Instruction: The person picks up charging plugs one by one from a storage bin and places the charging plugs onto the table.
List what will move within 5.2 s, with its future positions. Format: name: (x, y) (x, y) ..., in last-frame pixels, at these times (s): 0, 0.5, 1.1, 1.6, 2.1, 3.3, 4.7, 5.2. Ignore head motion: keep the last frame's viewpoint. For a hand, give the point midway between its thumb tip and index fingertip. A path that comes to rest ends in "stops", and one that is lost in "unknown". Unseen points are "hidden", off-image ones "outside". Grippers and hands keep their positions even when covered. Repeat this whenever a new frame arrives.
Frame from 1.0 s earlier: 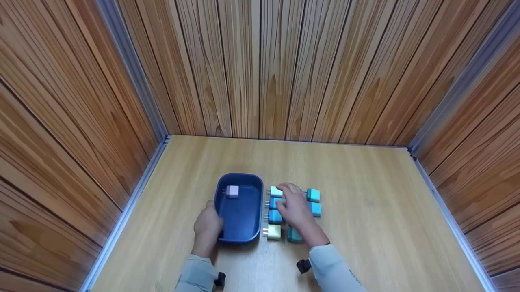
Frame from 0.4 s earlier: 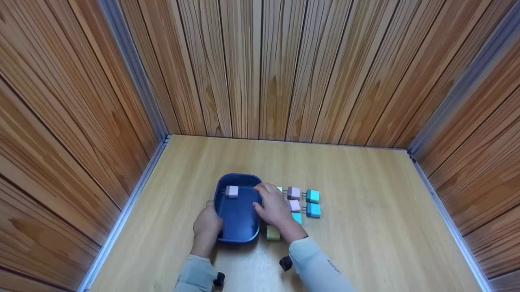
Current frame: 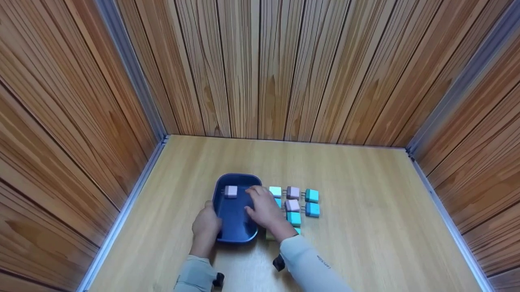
pale pink charging plug: (231, 191) (231, 191) (231, 191) (231, 191) (230, 192) (232, 195) (241, 198) (244, 200)
right hand: (249, 198) (242, 200) (240, 197) (239, 193) (238, 195) (241, 196) (247, 198) (250, 201)

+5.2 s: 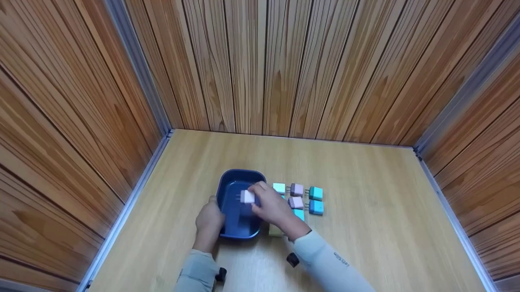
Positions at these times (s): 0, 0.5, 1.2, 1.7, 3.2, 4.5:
pale pink charging plug: (247, 196) (259, 199) (279, 201) (290, 204) (318, 218) (316, 220)
right hand: (253, 197) (265, 199) (284, 201) (296, 204) (323, 217) (323, 219)

